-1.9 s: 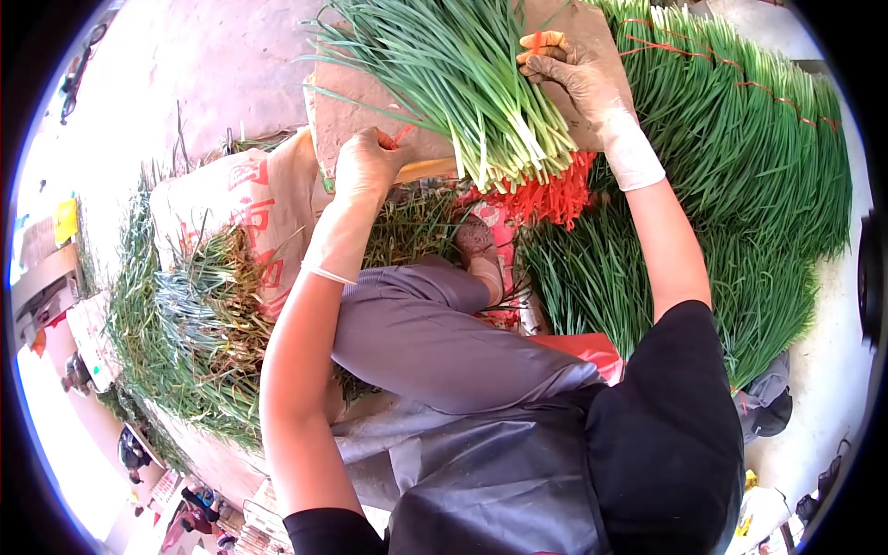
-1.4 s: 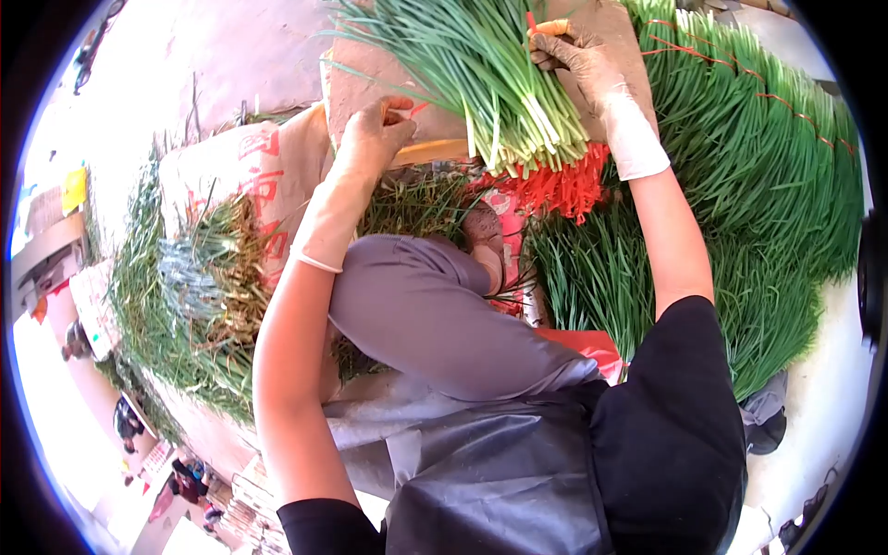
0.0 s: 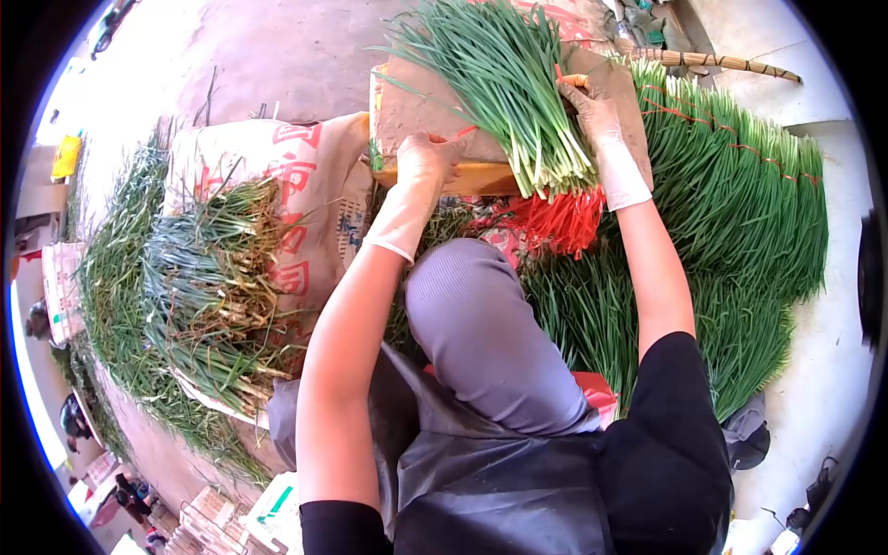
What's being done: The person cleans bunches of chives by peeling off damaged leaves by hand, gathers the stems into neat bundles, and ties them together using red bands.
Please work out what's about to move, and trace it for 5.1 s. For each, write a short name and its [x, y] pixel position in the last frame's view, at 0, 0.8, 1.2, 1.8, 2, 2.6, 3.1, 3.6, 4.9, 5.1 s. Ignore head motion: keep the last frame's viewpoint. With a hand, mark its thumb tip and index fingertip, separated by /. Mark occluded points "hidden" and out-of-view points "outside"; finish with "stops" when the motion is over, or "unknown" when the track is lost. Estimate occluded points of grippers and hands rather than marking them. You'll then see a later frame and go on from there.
bunch of green chives: [506, 86] [506, 86] [513, 122] [514, 131] [512, 128] [509, 125] stops
red tying band: [463, 133] [470, 120] [499, 101] [491, 101] [485, 98] [474, 100] [469, 98] stops
left hand: [462, 143]/[445, 145] [469, 127]/[466, 126] [495, 113]/[491, 106] [483, 115]/[483, 105] [478, 112]/[479, 109] [474, 110]/[472, 107] [467, 103]/[464, 102] [464, 104]/[463, 106] stops
right hand: [560, 83]/[559, 85] [574, 77]/[572, 73] [511, 102]/[506, 96] [503, 103]/[501, 97] [505, 98]/[506, 96] [487, 98]/[487, 89] [488, 88]/[484, 82] [478, 97]/[478, 89] [472, 98]/[472, 90] [476, 94]/[479, 87]

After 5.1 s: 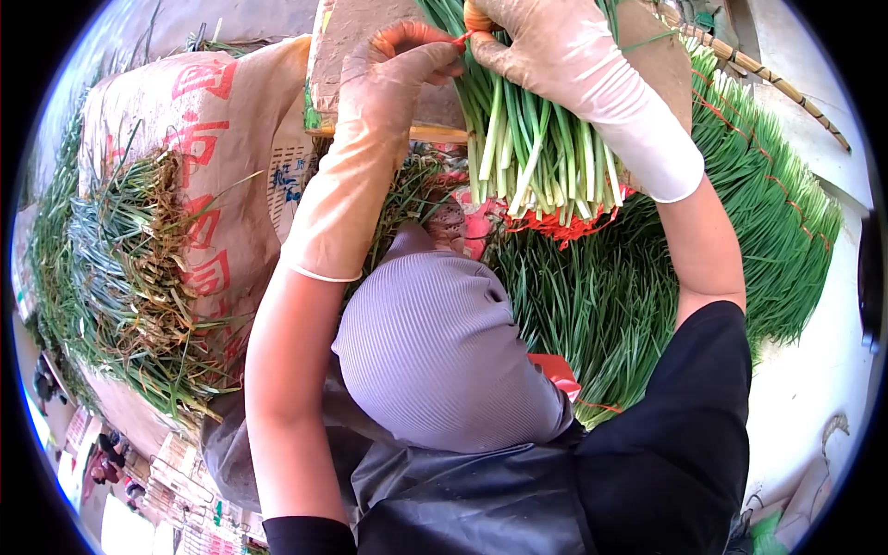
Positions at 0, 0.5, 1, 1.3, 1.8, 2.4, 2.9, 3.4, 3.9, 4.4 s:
bunch of green chives: [522, 90] [526, 87] [558, 58] [558, 58] [558, 58] [558, 58] [526, 49] [511, 87] [513, 94] [522, 57]
red tying band: [462, 39] [455, 46] [643, 114] [623, 106] [626, 118] [628, 99] [562, 31] [496, 56] [502, 64] [562, 68]
left hand: [453, 46]/[453, 46] [451, 49]/[447, 50] [468, 41]/[469, 37] [450, 50]/[447, 46] [441, 100]/[443, 92] [479, 88]/[478, 80] [506, 70]/[503, 65] [490, 68]/[466, 56] [494, 68]/[486, 50] [557, 65]/[546, 51]
right hand: [489, 33]/[497, 22] [480, 48]/[491, 36] outside [635, 110]/[637, 97] [635, 119]/[638, 107] [648, 110]/[626, 92] [572, 58]/[560, 53] [530, 72]/[537, 67] [521, 79]/[532, 74] [540, 76]/[540, 67]

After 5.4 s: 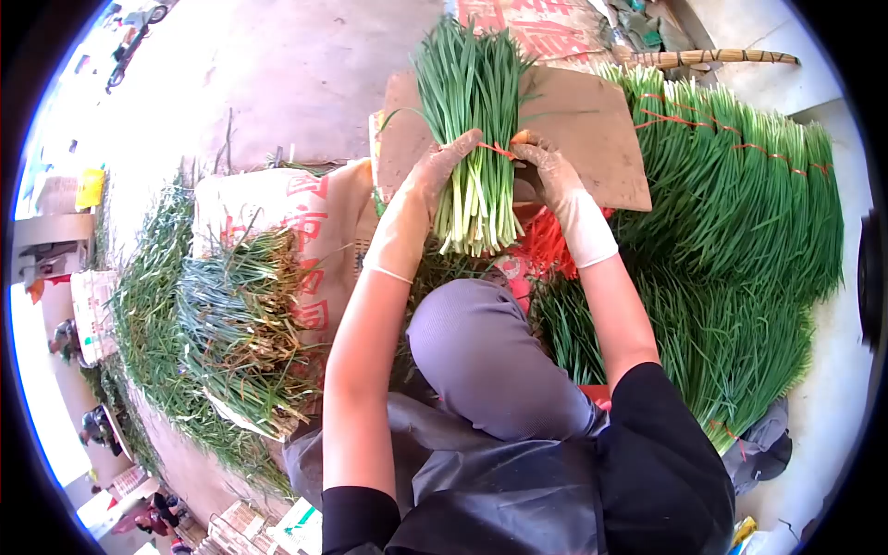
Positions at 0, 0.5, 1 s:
bunch of green chives: [473, 125] [374, 28] [414, 57]
red tying band: [491, 148] [468, 115] [453, 149]
left hand: [475, 136]/[477, 141] [437, 113]/[415, 69] [451, 111]/[424, 75]
right hand: [515, 147]/[512, 141] [493, 88]/[491, 81] [473, 111]/[464, 99]

